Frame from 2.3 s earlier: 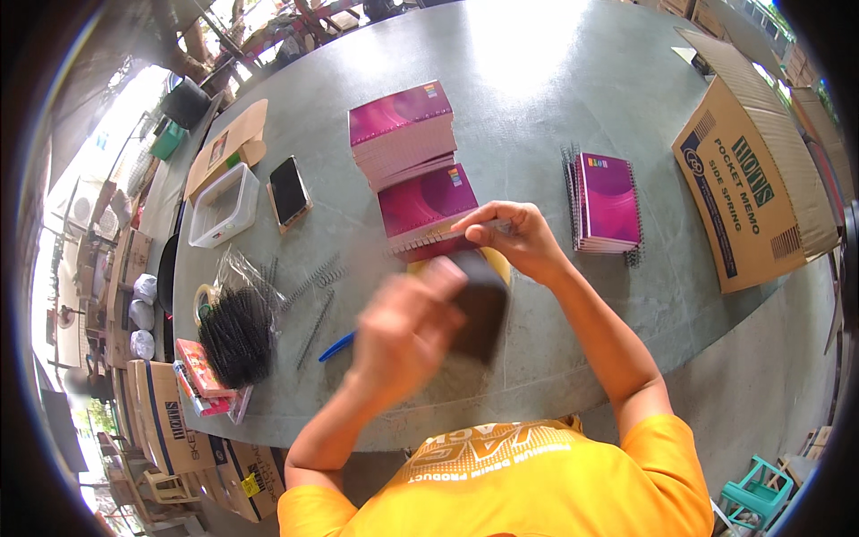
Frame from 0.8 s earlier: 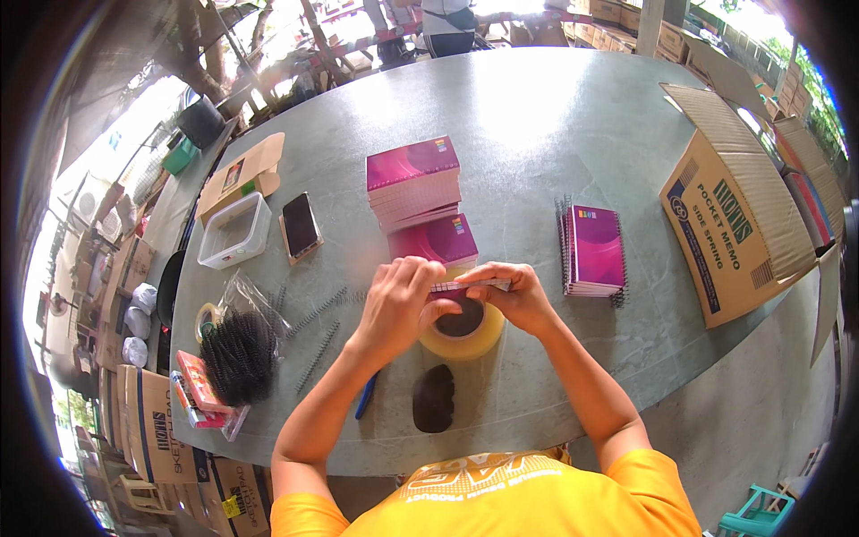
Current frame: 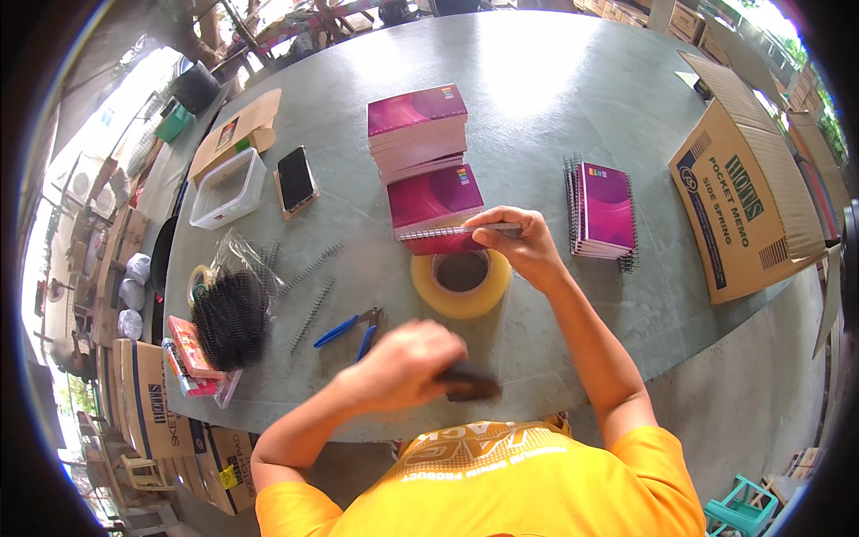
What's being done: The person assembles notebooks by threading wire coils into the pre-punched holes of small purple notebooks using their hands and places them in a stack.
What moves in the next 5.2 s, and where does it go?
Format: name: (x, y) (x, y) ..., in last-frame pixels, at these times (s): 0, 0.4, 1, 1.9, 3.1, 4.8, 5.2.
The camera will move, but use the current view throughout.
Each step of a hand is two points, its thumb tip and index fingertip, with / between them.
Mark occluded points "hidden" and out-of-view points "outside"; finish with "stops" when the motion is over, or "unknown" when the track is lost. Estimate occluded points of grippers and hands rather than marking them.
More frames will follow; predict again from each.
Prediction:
dark rubber pad: (467, 385) (436, 236) (453, 229) (491, 358) stops
small purple notebook: (450, 240) (478, 242) (489, 241) (460, 234) (472, 251) (618, 207) (603, 210)
black wire coil: (416, 236) hidden hidden (446, 218) (465, 241) (594, 199) (576, 195)
left hand: (438, 379)/(453, 346) (413, 239)/(416, 207) (443, 230)/(452, 199) (494, 301)/(494, 282) (508, 248)/(511, 231) (542, 241)/(537, 214) (592, 187)/(560, 188)
right hand: (473, 235)/(466, 226) (476, 231)/(469, 224) (486, 244)/(473, 228) (491, 232)/(479, 219) (496, 248)/(488, 238) (590, 244)/(604, 211) (608, 200)/(620, 177)

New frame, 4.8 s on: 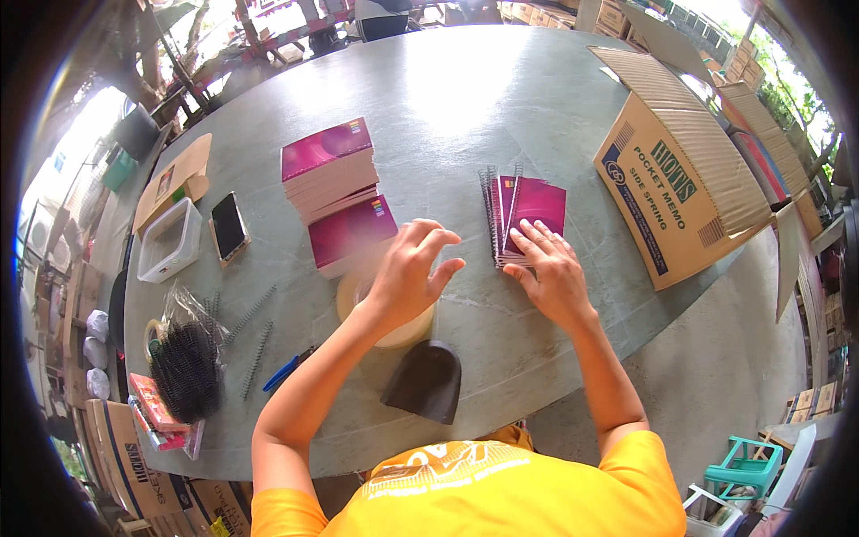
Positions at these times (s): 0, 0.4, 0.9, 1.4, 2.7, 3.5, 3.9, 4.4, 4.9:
dark rubber pad: (424, 381) (424, 381) (424, 381) (424, 381) (424, 381) (424, 381) (310, 299) (285, 291) (336, 308)
small purple notebook: (353, 231) (353, 231) (353, 231) (358, 229) (359, 280) (366, 273) (379, 273) (382, 276) (392, 285)
black wire coil: (258, 360) (258, 360) (258, 360) (243, 374) (271, 306) (268, 303) (229, 338) hidden hidden
left hand: (460, 262)/(452, 236) (508, 199)/(481, 203) (494, 209)/(480, 197) (272, 330)/(265, 325) (306, 285)/(302, 279) (406, 367)/(392, 340) (301, 301)/(284, 267) (303, 291)/(288, 266) (313, 292)/(297, 266)
right hand: (512, 257)/(524, 221) (529, 209)/(541, 183) (524, 196)/(530, 162) (345, 264)/(340, 247) (344, 287)/(340, 278) (324, 278)/(327, 268) (395, 259)/(386, 243) (394, 279)/(387, 267) (397, 284)/(387, 272)

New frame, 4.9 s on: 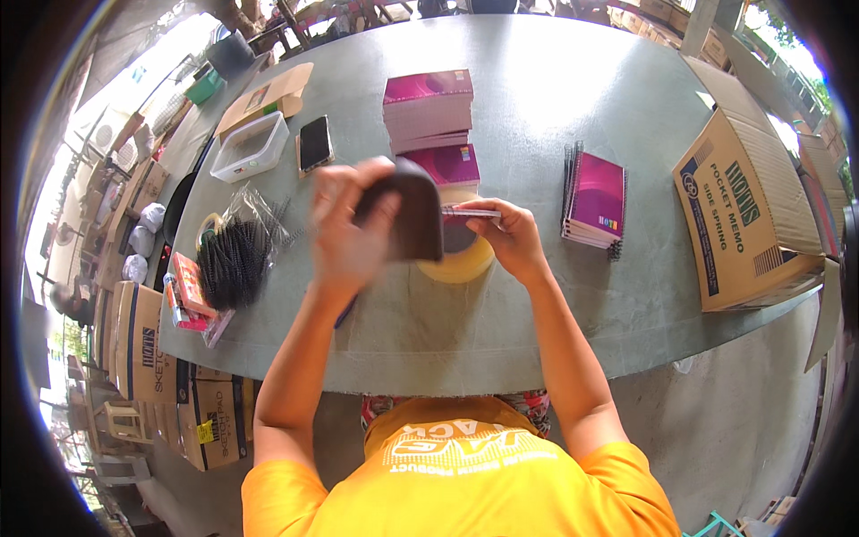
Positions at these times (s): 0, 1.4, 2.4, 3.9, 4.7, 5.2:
dark rubber pad: (405, 212) (463, 340) stops
small purple notebook: (459, 222) (460, 222) (443, 230) (590, 188) (574, 174) (574, 174)
small purple notebook: (444, 165) (444, 165) (444, 165) (444, 165) (455, 213) (464, 202)
black wire coil: hidden (448, 204) (422, 219) (567, 191) (547, 171) (547, 171)
black wire coil: (315, 220) (315, 220) (315, 220) (315, 220) (307, 218) (389, 211)
left hand: (386, 198)/(379, 167) (450, 215)/(442, 194) (483, 212)/(487, 194) (524, 173)/(524, 150) (342, 207)/(336, 192) (392, 221)/(395, 181)
right hand: (464, 221)/(457, 207) (476, 217)/(467, 206) (486, 225)/(485, 213) (600, 183)/(612, 171) (449, 208)/(447, 192) (430, 197)/(433, 189)

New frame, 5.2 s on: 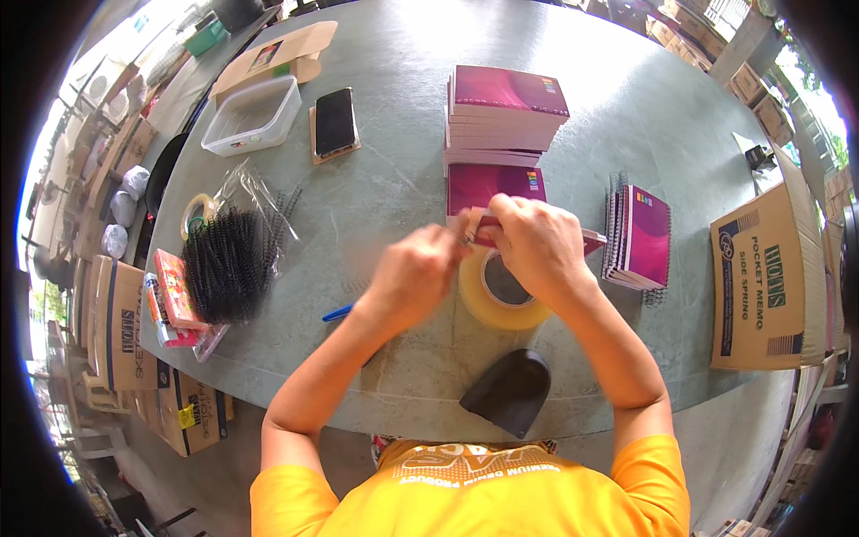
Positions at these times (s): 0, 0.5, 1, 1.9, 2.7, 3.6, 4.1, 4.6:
dark rubber pad: (509, 392) (509, 392) (509, 392) (509, 392) (509, 392) (509, 392) (501, 383) (450, 274)
small purple notebook: (523, 235) (531, 239) (513, 236) (513, 244) (511, 246) (507, 243) (487, 230) (491, 236)
black wire coil: (450, 244) (458, 246) (413, 226) (439, 237) (434, 240) (416, 236) (383, 237) (410, 219)
left hand: (444, 249)/(457, 203) (460, 257)/(463, 218) (421, 240)/(422, 226) (444, 231)/(450, 246) (448, 236)/(443, 220) (449, 243)/(442, 221) (484, 359)/(511, 325) (429, 247)/(444, 214)
right hand: (494, 230)/(501, 223) (485, 244)/(493, 233) (477, 236)/(484, 230) (491, 251)/(486, 241) (485, 253)/(485, 241) (526, 249)/(530, 241) (511, 228)/(509, 214) (509, 240)/(507, 226)

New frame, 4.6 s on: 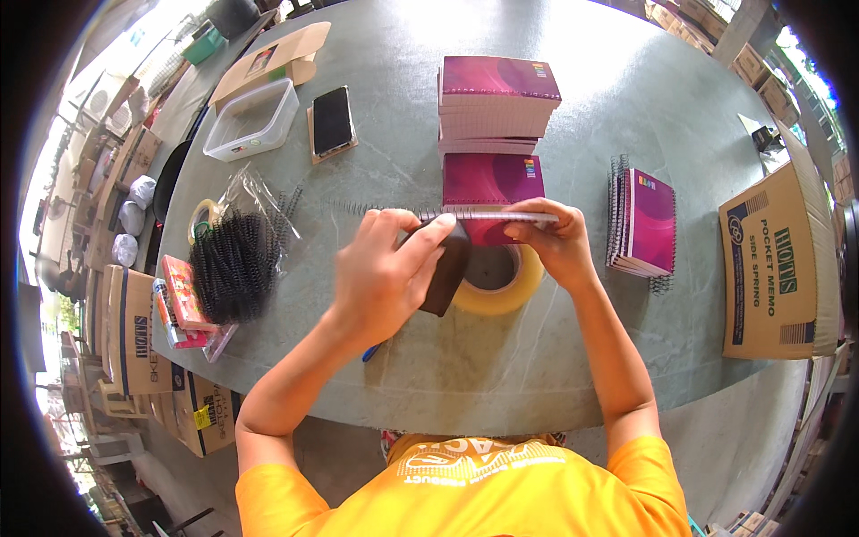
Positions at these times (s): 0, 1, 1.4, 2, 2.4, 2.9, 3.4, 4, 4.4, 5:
dark rubber pad: (440, 266) (487, 345) (487, 345) (500, 350) (478, 256) (512, 256) (515, 357) stops
small purple notebook: (489, 226) (512, 235) (514, 231) (495, 231) (522, 238) (547, 235) (517, 225) (533, 232) (518, 232) (666, 218)
black wire coil: (396, 212) (435, 231) (438, 228) (426, 220) (436, 219) (447, 217) (485, 216) (502, 222) (491, 222) (641, 212)
left hand: (421, 239)/(432, 206) (483, 254)/(491, 227) (484, 239)/(477, 217) (493, 346)/(509, 309) (439, 226)/(449, 189) (477, 223)/(487, 187) (519, 333)/(523, 309) (537, 239)/(539, 217) (545, 245)/(559, 234) (523, 241)/(505, 215)
right hand: (507, 229)/(503, 215) (514, 246)/(505, 224) (514, 244)/(504, 221) (521, 235)/(513, 221) (518, 235)/(512, 225) (520, 245)/(506, 222) (516, 237)/(504, 217) (530, 243)/(522, 229) (534, 246)/(526, 231) (646, 245)/(649, 218)

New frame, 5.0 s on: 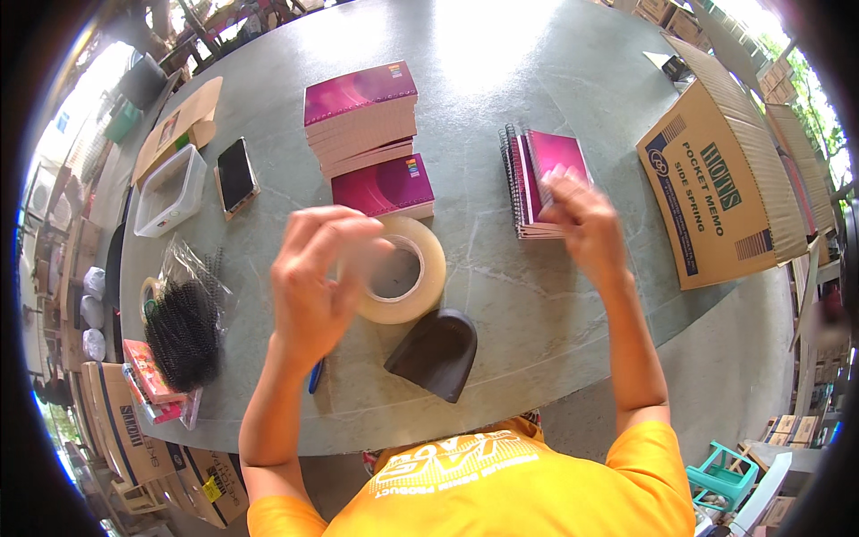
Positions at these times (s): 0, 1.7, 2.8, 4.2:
small purple notebook: (383, 185) (383, 185) (373, 193) (390, 227)
left hand: (388, 247)/(367, 228) (481, 400)/(460, 388) (237, 256)/(227, 257) (279, 298)/(268, 294)
right hand: (550, 207)/(545, 180) (499, 204)/(499, 191) (405, 207)/(382, 187) (429, 224)/(404, 211)

